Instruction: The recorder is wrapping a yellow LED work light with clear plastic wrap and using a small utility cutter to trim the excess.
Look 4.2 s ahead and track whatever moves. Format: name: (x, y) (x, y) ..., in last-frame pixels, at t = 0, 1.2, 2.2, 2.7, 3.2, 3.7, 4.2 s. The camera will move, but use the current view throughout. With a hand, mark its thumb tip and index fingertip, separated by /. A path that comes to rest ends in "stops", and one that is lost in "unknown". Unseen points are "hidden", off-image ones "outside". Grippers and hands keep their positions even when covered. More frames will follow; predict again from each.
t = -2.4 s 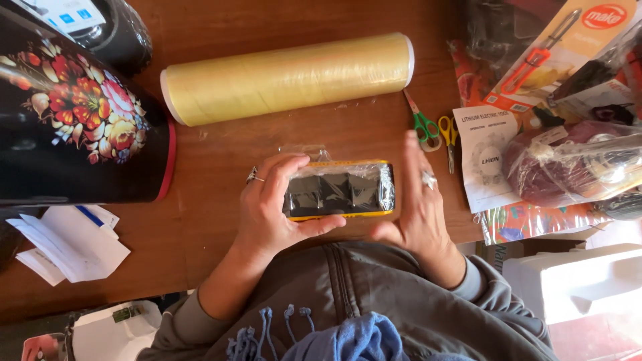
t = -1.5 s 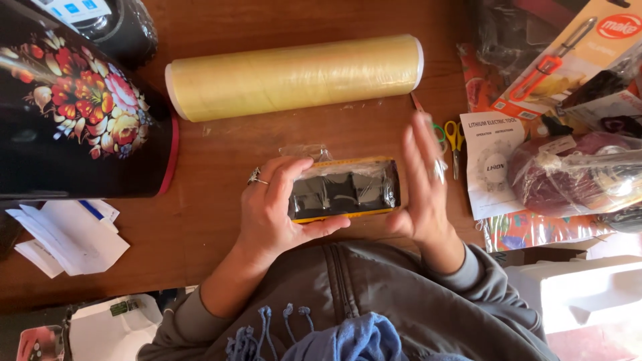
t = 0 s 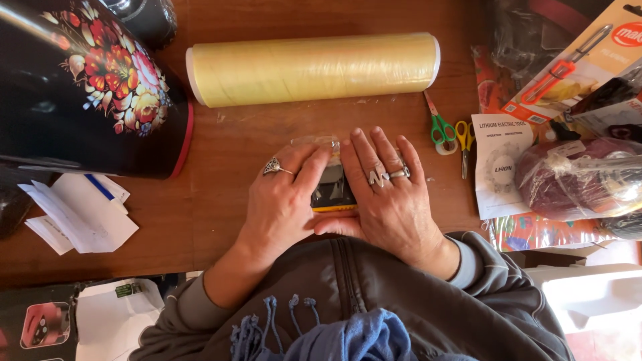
yellow and black LED work light: (336, 187) (345, 174) (344, 174) (347, 171) (338, 171) (339, 174) (327, 155)
sheet of clear plastic wrap: (329, 170) (344, 171) (343, 173) (357, 135) (340, 140) (339, 178) (318, 162)
left hand: (343, 199)/(324, 147) (316, 199)/(298, 136) (328, 213)/(301, 146) (298, 177)/(299, 156) (305, 190)/(297, 152) (306, 206)/(292, 154) (292, 167)/(288, 140)
right hand: (313, 228)/(349, 142) (388, 171)/(375, 138) (362, 209)/(376, 147) (385, 182)/(394, 188) (390, 171)/(422, 135) (361, 208)/(369, 171) (345, 215)/(379, 163)

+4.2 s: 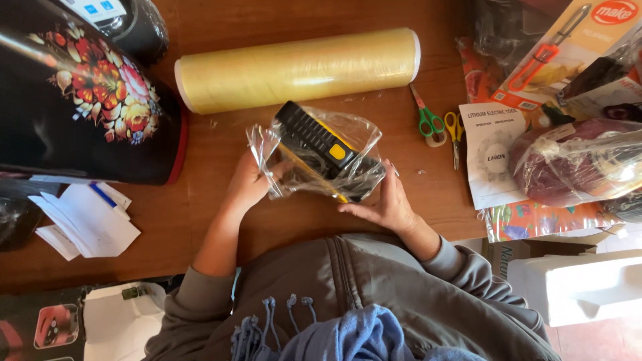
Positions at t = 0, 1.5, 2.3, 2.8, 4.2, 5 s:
yellow and black LED work light: (323, 152) (312, 142) (317, 144) (317, 144) (317, 144) (323, 170)
sheet of clear plastic wrap: (315, 160) (329, 157) (330, 160) (334, 159) (312, 148) (329, 183)
left hand: (289, 167)/(284, 140) (314, 173)/(311, 171) (319, 192)/(308, 178) (322, 208)/(332, 209) (306, 150)/(276, 111) (317, 213)/(288, 150)
right hand: (344, 211)/(375, 158) (374, 168)/(369, 159) (366, 192)/(368, 171) (373, 192)/(374, 187) (347, 213)/(362, 145) (374, 175)/(349, 141)

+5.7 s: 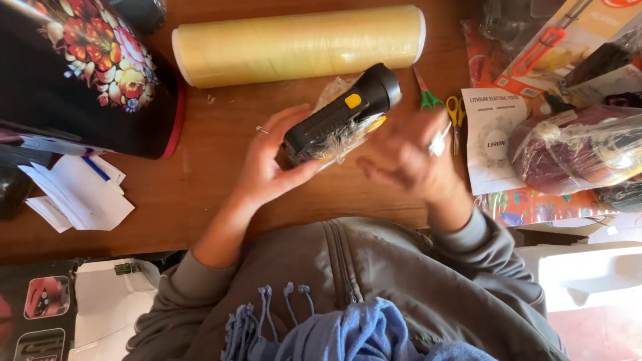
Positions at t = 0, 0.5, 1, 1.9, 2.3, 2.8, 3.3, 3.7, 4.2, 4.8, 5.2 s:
sheet of clear plastic wrap: (343, 135) (342, 128) (342, 129) (337, 127) (338, 129) (330, 137) (326, 139) (327, 139) (334, 136) (332, 135) (336, 146)
left hand: (316, 164)/(305, 113) (302, 133)/(301, 114) (325, 159)/(323, 133) (316, 134)/(305, 119) (320, 134)/(314, 119) (321, 163)/(311, 139) (319, 167)/(300, 132) (323, 162)/(298, 112) (357, 172)/(311, 96) (349, 166)/(322, 102) (327, 158)/(323, 112)
right hand: (365, 159)/(380, 132) (340, 150)/(343, 143) (342, 147)/(337, 135) (336, 155)/(334, 147) (326, 162)/(322, 140) (314, 169)/(324, 125) (313, 171)/(322, 127) (315, 177)/(316, 131) (319, 177)/(319, 131) (317, 183)/(320, 128) (369, 183)/(402, 166)

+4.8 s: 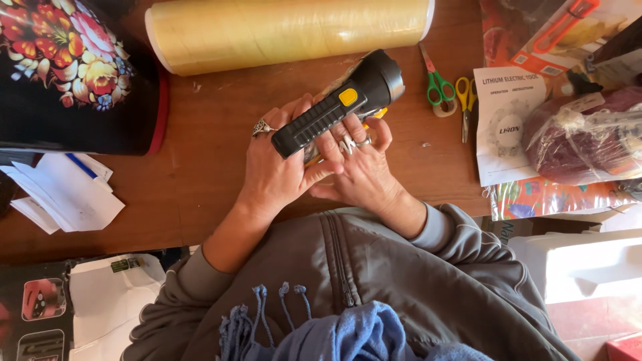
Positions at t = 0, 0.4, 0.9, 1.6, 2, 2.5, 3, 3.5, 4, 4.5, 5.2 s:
yellow and black LED work light: (337, 108) (336, 128) (339, 129) (333, 128) (332, 122) (333, 114) (338, 121) (339, 128) stops
sheet of clear plastic wrap: (327, 134) (330, 147) (350, 148) (324, 147) (321, 146) (319, 139) (323, 149) (327, 161) (326, 163) (331, 164) (338, 163)
left hand: (345, 169)/(313, 100) (322, 160)/(315, 110) (346, 151)/(341, 117) (300, 162)/(295, 130) (304, 152)/(293, 134) (299, 136)/(293, 126) (303, 162)/(296, 164) (295, 169)/(289, 175) (293, 173)/(291, 183) (306, 177)/(307, 184) (316, 182)/(306, 187)
right hand: (313, 182)/(314, 125) (368, 182)/(402, 166) (387, 154)/(411, 97) (337, 161)/(327, 157) (341, 155)/(334, 147) (346, 143)/(340, 136) (349, 150)/(340, 142) (352, 171)/(346, 167) (348, 159)/(354, 147) (356, 167)/(365, 164) (360, 176)/(368, 163)

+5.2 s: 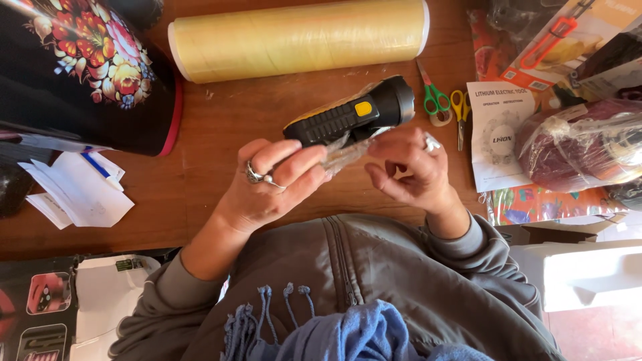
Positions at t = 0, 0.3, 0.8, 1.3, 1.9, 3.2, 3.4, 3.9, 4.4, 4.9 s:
sheet of clear plastic wrap: (346, 152) (343, 149) (340, 153) (345, 148) (332, 153) (346, 175) (346, 176) (353, 169) stops
left hand: (324, 171)/(315, 175) (317, 169)/(311, 174) (320, 178)/(315, 180) (305, 162)/(320, 157) (311, 171)/(301, 163) (319, 175)/(326, 169) (325, 171)/(327, 137) (320, 171)/(331, 135) (319, 170)/(329, 132) (326, 164)/(339, 145)
right hand: (366, 166)/(374, 152) (349, 167)/(347, 161) (359, 162)/(358, 154) (377, 148)/(382, 148) (354, 146)/(361, 137) (360, 159)/(345, 149) (364, 159)/(351, 151) (378, 174)/(361, 171) (385, 144)/(367, 132) (385, 158)/(370, 144)

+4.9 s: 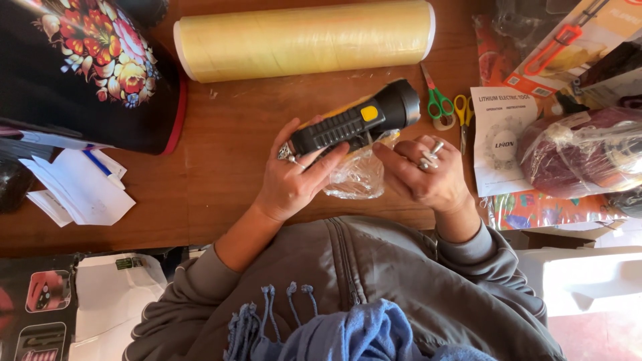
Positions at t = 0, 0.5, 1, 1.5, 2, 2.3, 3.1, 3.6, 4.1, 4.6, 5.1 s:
sheet of clear plastic wrap: (356, 172) (354, 178) (361, 179) (357, 173) (360, 162) (354, 156) (348, 158) (344, 154) (343, 153) (356, 150) (352, 148)
left hand: (330, 165)/(344, 147) (336, 169)/(347, 166) (334, 175)/(344, 174) (330, 171)/(326, 183) (330, 175)/(342, 168) (329, 175)/(340, 164) (329, 177)/(339, 172) (333, 166)/(322, 162) (330, 163)/(318, 157) (326, 158)/(311, 129) (323, 159)/(314, 133)
right hand: (389, 161)/(376, 147) (376, 162)/(355, 148) (372, 174)/(360, 157) (367, 160)/(371, 154) (380, 154)/(399, 159) (382, 163)/(367, 163) (361, 159)/(362, 157) (359, 143)/(375, 145) (358, 147)/(358, 146) (353, 182)/(344, 184) (336, 178)/(335, 157)

